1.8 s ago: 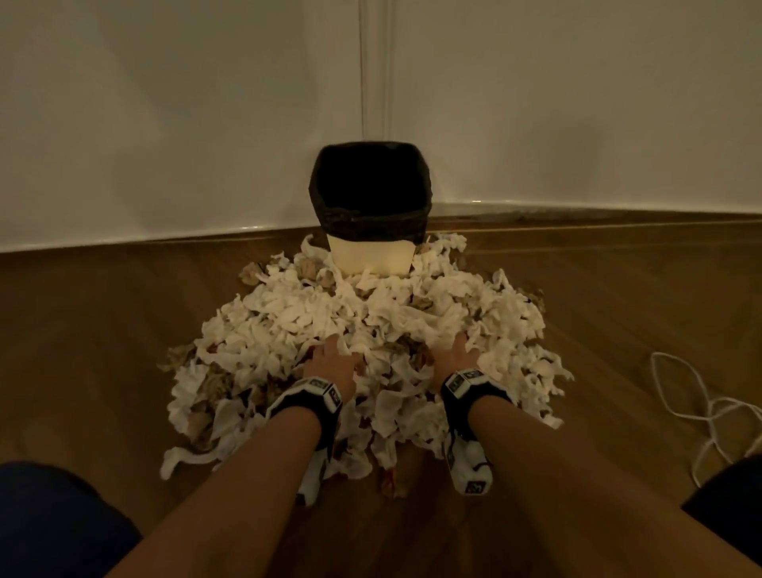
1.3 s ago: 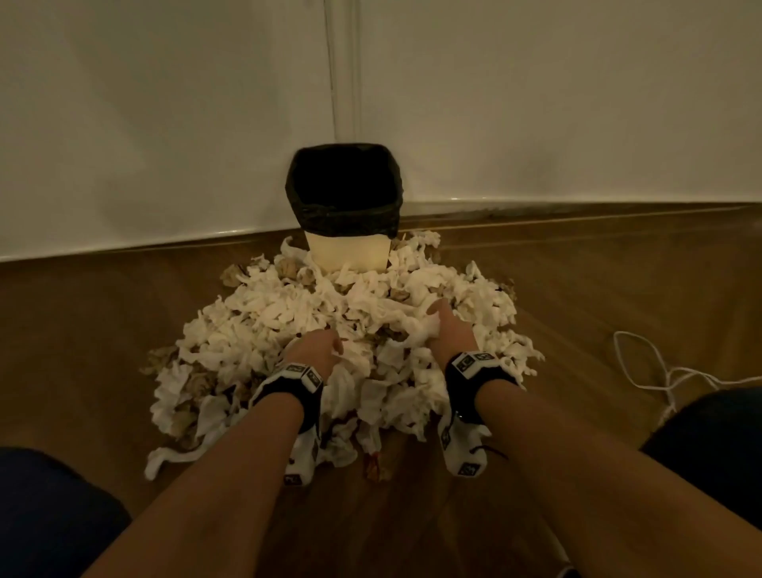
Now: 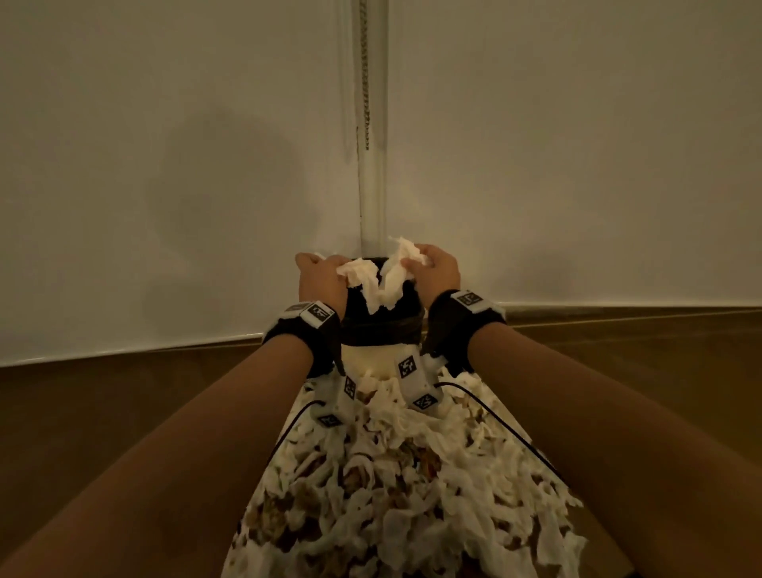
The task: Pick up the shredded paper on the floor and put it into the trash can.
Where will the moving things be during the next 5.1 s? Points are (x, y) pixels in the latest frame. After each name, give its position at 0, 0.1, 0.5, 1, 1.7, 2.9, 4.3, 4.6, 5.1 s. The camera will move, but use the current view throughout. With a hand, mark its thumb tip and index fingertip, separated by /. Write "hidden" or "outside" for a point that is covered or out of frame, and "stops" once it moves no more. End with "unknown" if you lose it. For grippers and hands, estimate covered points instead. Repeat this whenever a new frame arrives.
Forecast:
white paper strip: hidden hidden hidden hidden (358, 503) (354, 289) hidden hidden hidden
white paper strip: hidden hidden hidden hidden (380, 507) (404, 283) hidden hidden hidden
left hand: (335, 267)/(342, 261) (339, 273)/(343, 264) (347, 299)/(347, 272) (355, 459)/(364, 459) (345, 529)/(353, 515) (339, 273)/(352, 261) (371, 389)/(380, 390) (367, 471)/(370, 474) (356, 504)/(354, 487)
right hand: (405, 260)/(407, 252) (405, 270)/(406, 262) (422, 297)/(422, 281) (427, 434)/(428, 441) (389, 532)/(383, 515) (413, 271)/(414, 265) (428, 361)/(420, 364) (441, 455)/(440, 468) (421, 567)/(410, 513)

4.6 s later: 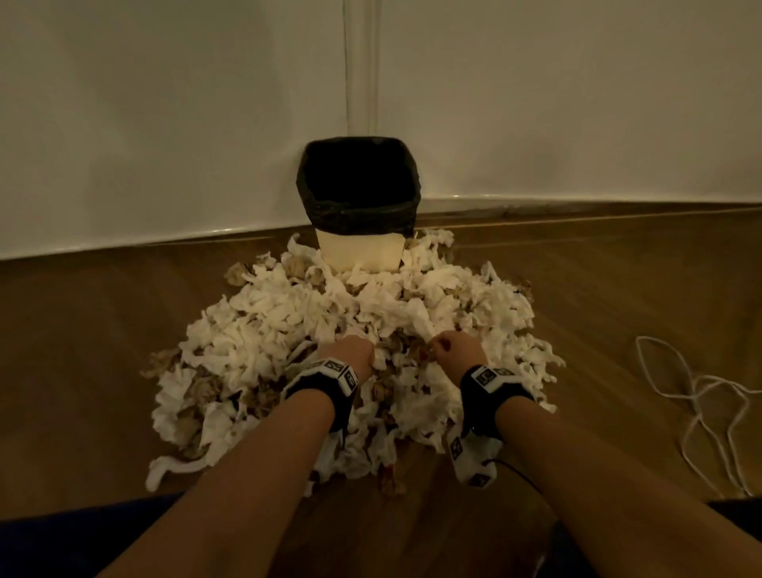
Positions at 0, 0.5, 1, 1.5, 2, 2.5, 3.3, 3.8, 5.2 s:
white paper scraps: hidden (343, 358) (346, 362) (350, 357) (345, 253) (340, 156) hidden hidden hidden
white paper scraps: hidden (407, 386) (411, 392) (409, 377) (411, 252) (388, 147) hidden hidden hidden
left hand: (362, 357)/(364, 360) (351, 386)/(349, 372) (346, 398)/(343, 392) (347, 370)/(349, 365) (335, 256)/(347, 243) (314, 147)/(336, 137) (360, 220)/(372, 211) (396, 400)/(399, 385) (375, 408)/(379, 393)
right hand: (434, 341)/(432, 353) (412, 433)/(403, 392) (426, 390)/(418, 390) (424, 371)/(413, 367) (429, 246)/(415, 240) (406, 143)/(401, 135) (431, 219)/(415, 215) (433, 385)/(435, 374) (429, 393)/(428, 384)

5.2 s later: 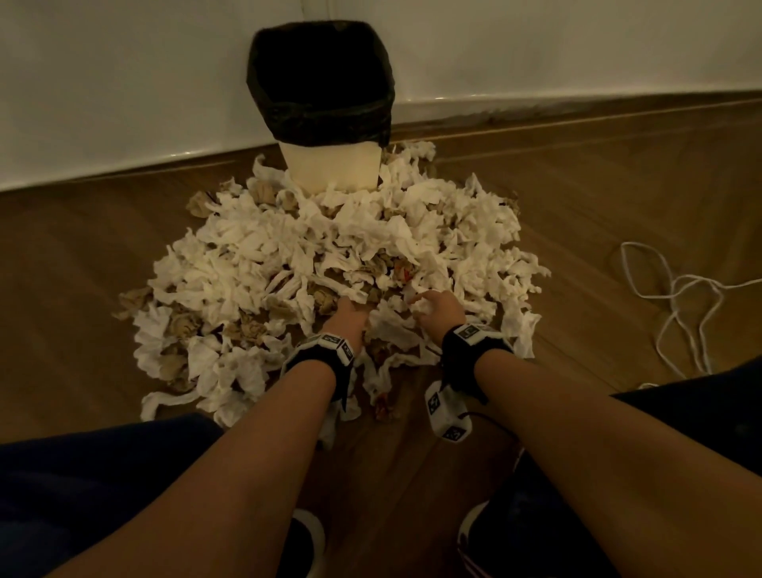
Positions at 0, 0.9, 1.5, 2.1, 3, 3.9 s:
brown and white paper scraps: (361, 311) (331, 194) (274, 27) (309, 86) hidden hidden
white paper scraps: (402, 315) (414, 185) outside (350, 73) hidden hidden
white paper scraps: hidden (392, 327) (392, 327) (392, 327) (392, 327) (376, 326)
left hand: (361, 330)/(364, 315) (323, 218)/(343, 197) (283, 35)/(284, 12) (292, 92)/(301, 76) (376, 355)/(373, 323) (341, 316)/(341, 321)
right hand: (413, 310)/(413, 303) (435, 164)/(422, 161) (395, 10)/outside (376, 70)/(393, 43) (400, 312)/(397, 303) (369, 349)/(376, 310)

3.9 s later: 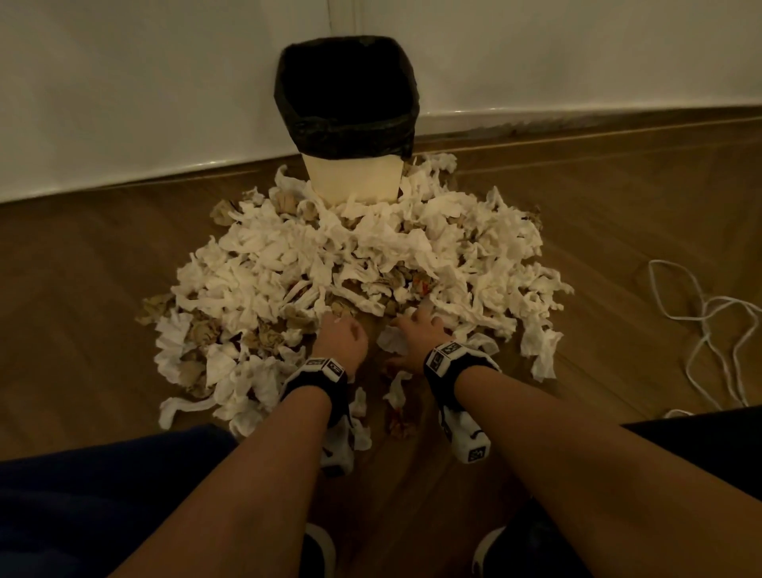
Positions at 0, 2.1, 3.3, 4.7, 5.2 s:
white paper scraps: (351, 324) (317, 36) hidden hidden hidden
white paper scraps: (393, 340) (383, 38) hidden hidden hidden
red and white paper scraps: (399, 423) (399, 423) (399, 423) (394, 402) hidden
left hand: (358, 329)/(357, 334) (294, 44)/(303, 13) (422, 365)/(423, 336) (390, 361)/(395, 348) (384, 341)/(379, 338)
right hand: (385, 363)/(393, 323) (382, 26)/(390, 35) (488, 312)/(485, 306) (375, 434)/(387, 389) (404, 407)/(405, 407)

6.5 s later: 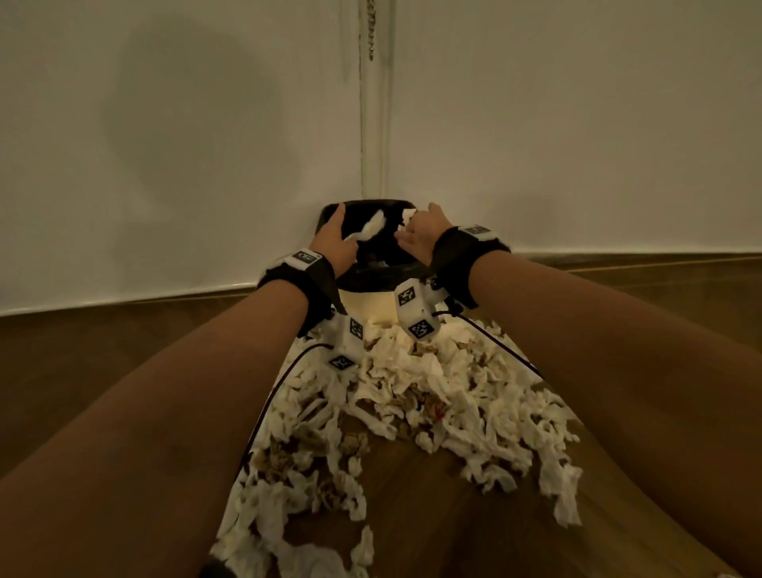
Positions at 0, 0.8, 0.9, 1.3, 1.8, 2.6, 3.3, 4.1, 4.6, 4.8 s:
brown and white paper wad: hidden hidden hidden hidden (350, 490) (362, 495) (372, 472) (383, 330) (357, 220) (360, 221)
wide white paper strip: (317, 561) (317, 561) (317, 561) (317, 561) (317, 561) (382, 534) (421, 483) (444, 326) (423, 220) (422, 216)
left hand: (354, 238)/(338, 205) (373, 394)/(387, 395) (372, 420)/(381, 422) (339, 506)/(354, 472) (343, 490)/(361, 475) (343, 502)/(367, 477) (362, 461)/(366, 453) (377, 332)/(388, 321) (359, 227)/(359, 209) (369, 233)/(357, 207)
right hand: (405, 223)/(414, 212) (418, 379)/(408, 372) (403, 412)/(397, 408) (371, 501)/(375, 493) outside/(324, 553) (404, 529)/(400, 521) (428, 482)/(421, 478) (450, 331)/(443, 315) (424, 224)/(417, 224) (414, 227)/(416, 222)

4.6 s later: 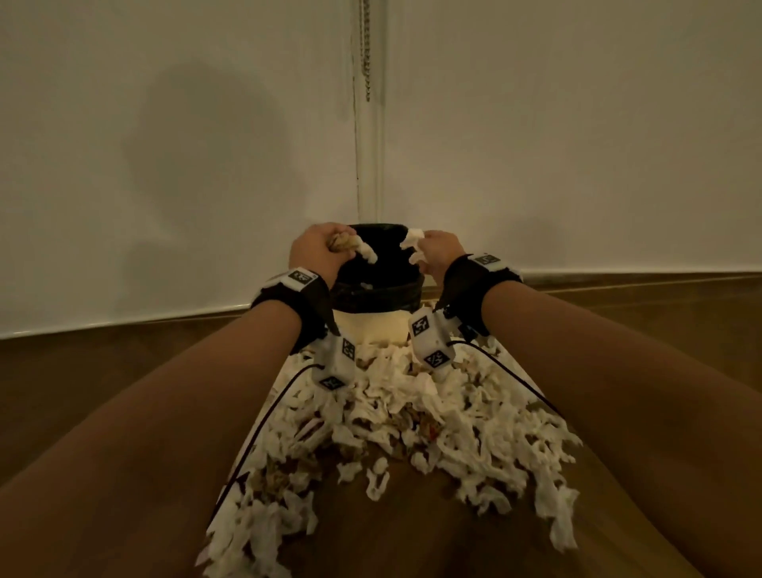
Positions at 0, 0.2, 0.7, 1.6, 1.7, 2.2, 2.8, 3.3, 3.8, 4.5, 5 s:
small brown paper wad: hidden hidden hidden hidden hidden hidden hidden (355, 470) (357, 457) (355, 390) (351, 285)
small white paper scrap: (377, 479) (377, 479) (377, 479) (377, 479) (377, 479) (377, 479) (375, 485) (374, 506) (388, 488) (429, 413) (410, 292)
left hand: (353, 251)/(354, 234) (363, 257)/(352, 232) (348, 294)/(358, 274) (362, 460)/(374, 441) (362, 460)/(373, 442) (337, 474)/(344, 453) (352, 486)/(349, 465) (344, 486)/(354, 474) (350, 472)/(365, 454) (355, 396)/(361, 393) (349, 284)/(346, 269)
right hand: (416, 247)/(410, 247) (406, 250)/(409, 245) (430, 284)/(415, 277) (401, 454)/(402, 442) (394, 464)/(402, 444) (379, 486)/(390, 449) (377, 500)/(372, 463) (372, 515)/(371, 495) (390, 481)/(390, 474) (433, 421)/(420, 417) (414, 291)/(417, 292)

